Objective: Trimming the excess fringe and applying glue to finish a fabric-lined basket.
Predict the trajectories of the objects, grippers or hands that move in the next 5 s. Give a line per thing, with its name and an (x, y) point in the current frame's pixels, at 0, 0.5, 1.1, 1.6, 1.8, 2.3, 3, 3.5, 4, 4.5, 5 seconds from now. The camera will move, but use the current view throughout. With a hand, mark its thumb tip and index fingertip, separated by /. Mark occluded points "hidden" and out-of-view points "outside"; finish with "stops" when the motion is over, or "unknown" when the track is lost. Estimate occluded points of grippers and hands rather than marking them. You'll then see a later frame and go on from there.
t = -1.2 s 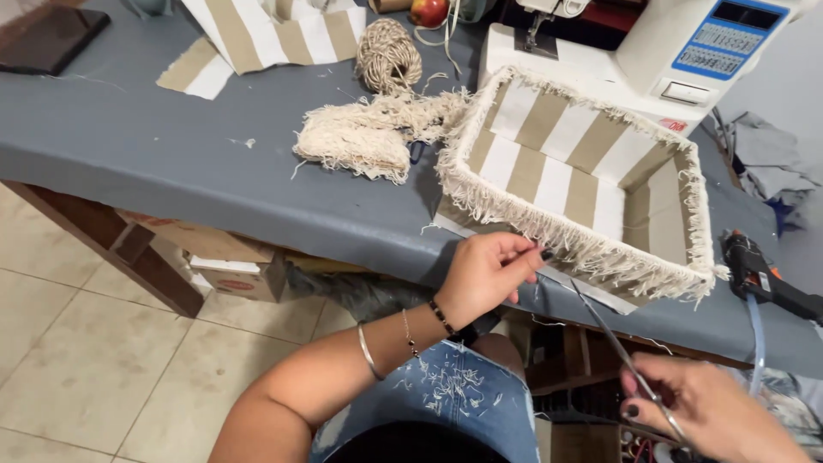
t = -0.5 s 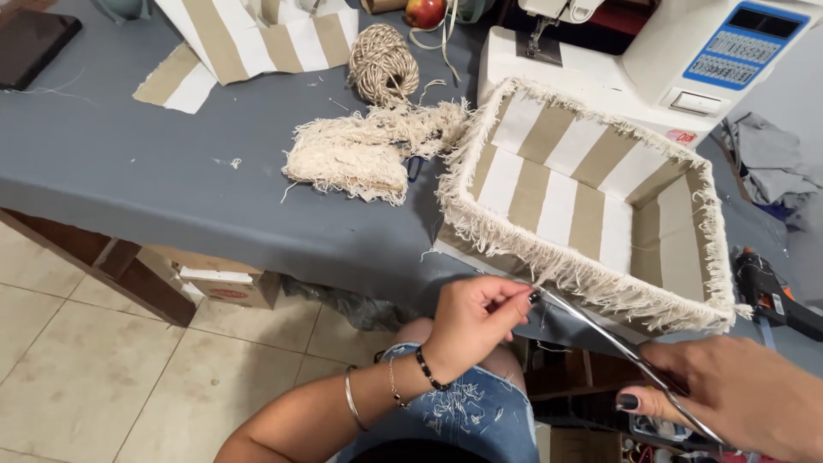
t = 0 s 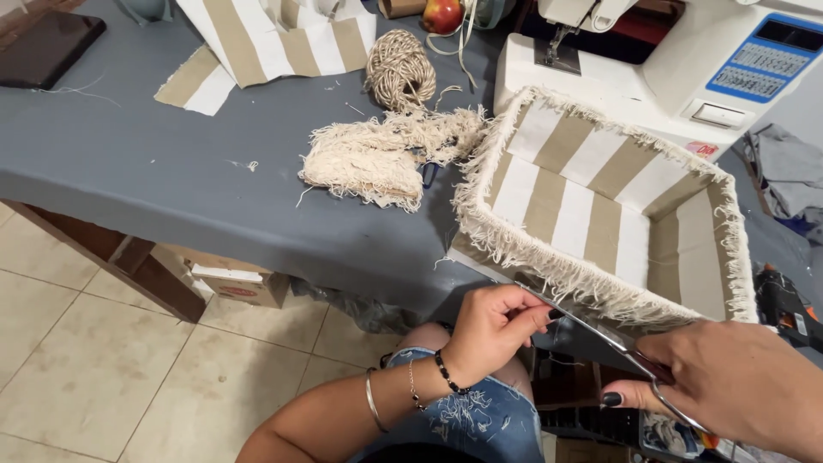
striped fabric-lined basket with fringe: (604, 216) (604, 216) (647, 264) (576, 236) (629, 229) (599, 232) (599, 230) (575, 230) stops
metal scissors: (628, 354) (731, 362) outside (813, 383) (818, 386) outside (777, 379) (764, 387) (745, 417) (644, 438) (578, 418)
left hand: (548, 311)/(549, 317) (541, 332)/(561, 308) (566, 269)/(566, 272) (515, 125)/(532, 139) (596, 260)/(602, 235) (624, 316)/(572, 312) (501, 300)/(506, 244) (480, 338)/(531, 319) (512, 388)/(536, 387) (462, 313)/(440, 281) (431, 346)/(420, 347)
right hand: (609, 395)/(677, 385) (705, 456)/(700, 438) outside/(788, 415) (761, 383)/(753, 390) (762, 396)/(742, 385) (769, 409)/(748, 390) (716, 424)/(714, 396) (703, 419)/(696, 398) (689, 444)/(668, 428) outside outside

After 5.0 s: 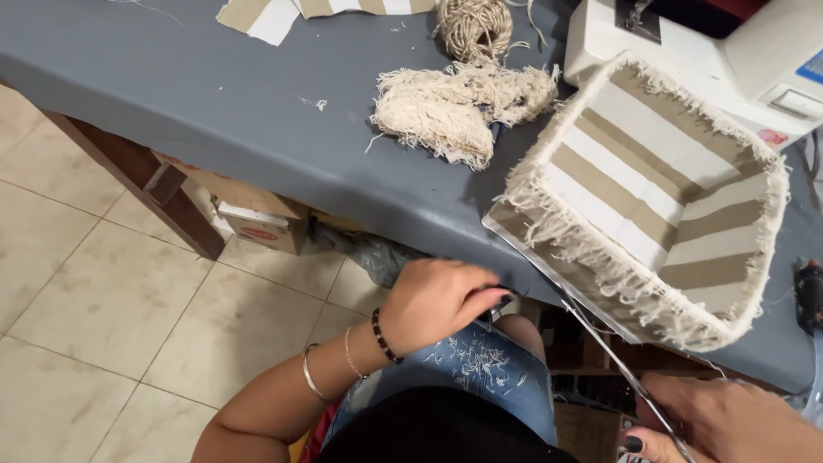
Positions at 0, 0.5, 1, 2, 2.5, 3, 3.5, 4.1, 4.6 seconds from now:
striped fabric-lined basket with fringe: (643, 203) (640, 196) (643, 193) (658, 197) (666, 204) (656, 210) (666, 217) (690, 237) (716, 241)
metal scissors: (628, 376) (595, 321) (591, 302) hidden hidden hidden (817, 280) outside hidden
left hand: (506, 296)/(489, 296) (524, 252)/(524, 261) (521, 246)/(522, 257) (550, 193)/(562, 166) (554, 190)/(563, 162) (533, 267)/(541, 188) (596, 200)/(592, 209) (695, 309)/(684, 321) (792, 334)/(798, 360)
right hand: (621, 431)/(649, 421) (562, 344)/(607, 358) (564, 329)/(629, 350) unknown

